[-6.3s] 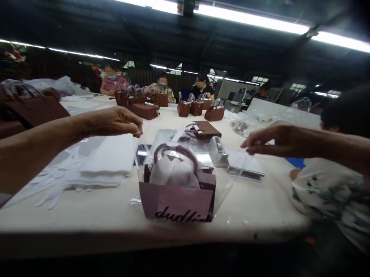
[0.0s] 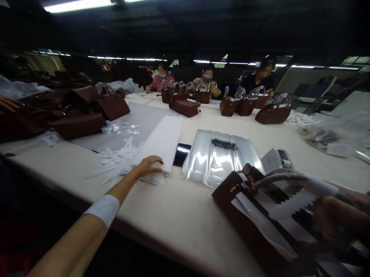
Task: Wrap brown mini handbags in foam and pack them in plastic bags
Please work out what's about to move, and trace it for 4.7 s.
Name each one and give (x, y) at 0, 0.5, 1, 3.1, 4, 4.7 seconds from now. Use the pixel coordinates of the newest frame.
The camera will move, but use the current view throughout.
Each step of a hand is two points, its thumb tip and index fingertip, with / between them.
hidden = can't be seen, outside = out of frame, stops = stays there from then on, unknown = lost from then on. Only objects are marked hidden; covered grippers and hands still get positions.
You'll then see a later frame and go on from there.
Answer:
brown mini handbag: hidden hidden (288, 233) (208, 204) stops
white foam sheet: (162, 142) (167, 140) (202, 205) (226, 155) (227, 133) (244, 156)
left hand: (164, 170)/(163, 165) (156, 137)/(157, 135) (203, 260)/(207, 260) (176, 140)/(177, 137) (240, 134)/(228, 125) (198, 205)/(205, 206)

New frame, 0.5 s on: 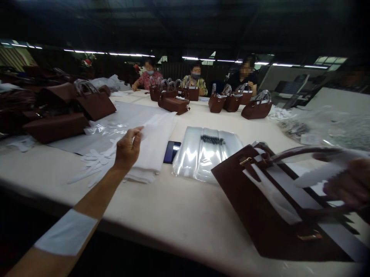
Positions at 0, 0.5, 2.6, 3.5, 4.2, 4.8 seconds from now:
brown mini handbag: hidden (261, 214) (194, 197) (194, 197) (194, 197) (209, 216)
white foam sheet: (151, 138) (189, 198) (211, 150) (205, 129) (221, 150) (211, 174)
left hand: (139, 136)/(141, 134) (190, 248)/(195, 248) (159, 138)/(161, 135) (214, 129)/(205, 122) (173, 195)/(179, 195) (206, 200)/(192, 167)

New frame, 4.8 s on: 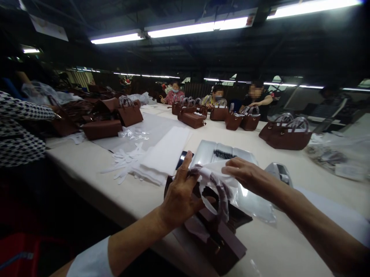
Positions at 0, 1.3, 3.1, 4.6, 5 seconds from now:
brown mini handbag: (214, 225) (203, 221) (214, 205) (202, 209) (204, 209)
white foam sheet: (219, 182) (211, 201) (191, 193) (221, 195) (216, 199)
left hand: (211, 199)/(203, 170) (211, 193)/(211, 183) (189, 234)/(192, 230) (235, 224)/(230, 229) (232, 228)/(227, 228)
right hand: (233, 174)/(225, 180) (219, 213)/(226, 204) (228, 193)/(231, 184) (235, 224)/(237, 220) (252, 245)/(255, 239)

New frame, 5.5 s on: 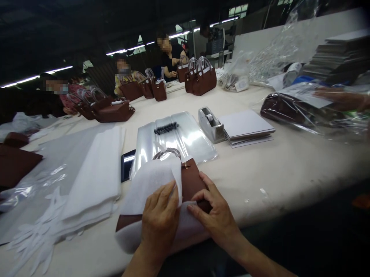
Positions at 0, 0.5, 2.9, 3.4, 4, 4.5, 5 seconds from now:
brown mini handbag: (165, 200) (168, 199) hidden hidden (160, 195) (155, 203) (156, 201)
piece of clear tape: hidden hidden (218, 124) (219, 132) (222, 141) (180, 218) (183, 214)
left hand: (176, 201)/(180, 194) (179, 219)/(187, 217) unknown
right hand: (192, 207)/(193, 204) (195, 198)/(196, 200) (217, 117)/(217, 119) (222, 130)/(223, 131) (219, 136)/(220, 139) (182, 214)/(189, 228) (181, 215)/(188, 220)

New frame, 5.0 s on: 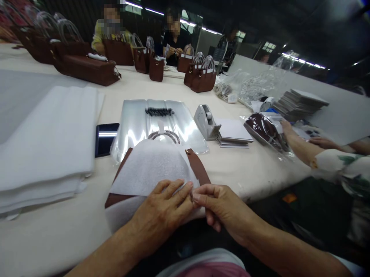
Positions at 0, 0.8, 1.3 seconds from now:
brown mini handbag: (157, 181) (162, 181) (164, 190)
white foam sheet: (153, 171) (156, 173) (150, 183)
left hand: (188, 208)/(195, 199) (185, 219)/(198, 210) (169, 232)/(175, 228)
right hand: (193, 195)/(195, 201) (208, 211)/(212, 216) (154, 173)/(145, 164)

